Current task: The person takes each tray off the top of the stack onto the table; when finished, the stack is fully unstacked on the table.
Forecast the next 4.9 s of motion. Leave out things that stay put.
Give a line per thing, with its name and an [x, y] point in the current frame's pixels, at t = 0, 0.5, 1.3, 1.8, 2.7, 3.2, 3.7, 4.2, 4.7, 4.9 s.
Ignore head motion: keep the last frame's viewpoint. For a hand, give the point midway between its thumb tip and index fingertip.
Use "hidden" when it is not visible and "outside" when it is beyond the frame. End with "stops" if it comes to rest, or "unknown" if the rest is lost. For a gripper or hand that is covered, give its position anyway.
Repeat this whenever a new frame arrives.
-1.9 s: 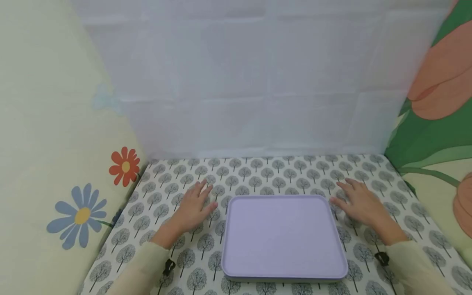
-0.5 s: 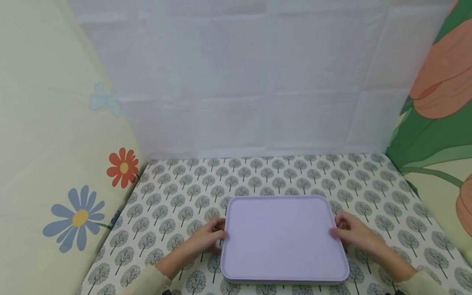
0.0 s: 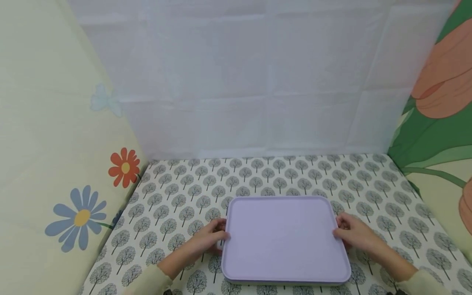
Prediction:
light lavender tray: [284, 236] [292, 233] [290, 212] [282, 185] [281, 169] [278, 172] [278, 175] stops
right hand: [318, 229] [323, 217] [319, 195] [309, 173] [303, 162] [298, 162] [299, 165] [305, 171] [308, 185] [310, 192]

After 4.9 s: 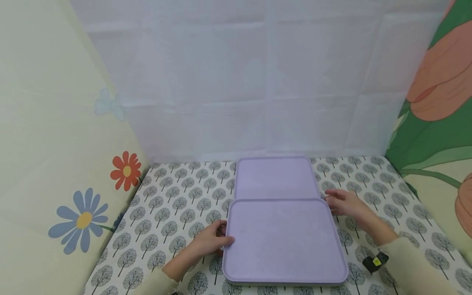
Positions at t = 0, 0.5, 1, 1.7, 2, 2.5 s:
right hand: [309, 194] [313, 211] [315, 221] [316, 224] [317, 223] [317, 219]

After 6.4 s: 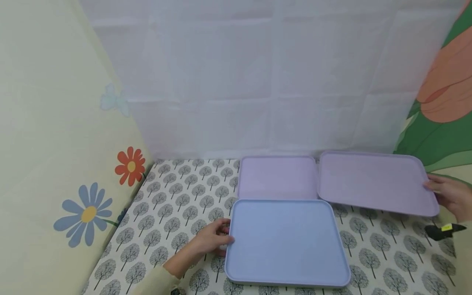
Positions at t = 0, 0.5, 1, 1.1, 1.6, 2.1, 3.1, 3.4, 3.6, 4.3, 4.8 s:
darker lavender tray: hidden hidden hidden [375, 181] [369, 179] stops

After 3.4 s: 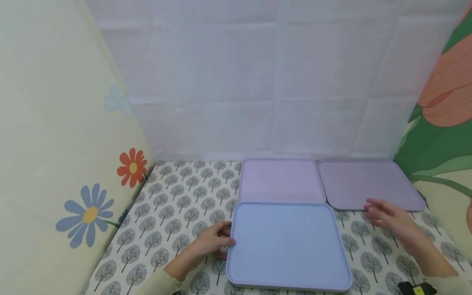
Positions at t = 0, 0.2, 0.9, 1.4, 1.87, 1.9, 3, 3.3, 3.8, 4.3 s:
right hand: [350, 204] [344, 210] [326, 224] [322, 227] [320, 230] [320, 230] [322, 231] [323, 228] [323, 230] [326, 229]

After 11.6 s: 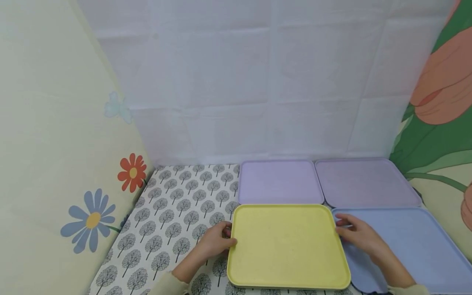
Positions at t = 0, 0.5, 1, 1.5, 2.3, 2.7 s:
yellow tray: [286, 245] [285, 244] [280, 243] [269, 240] [237, 218] [218, 198]
left hand: [220, 232] [220, 233] [216, 229] [207, 220] [177, 201] [162, 188]

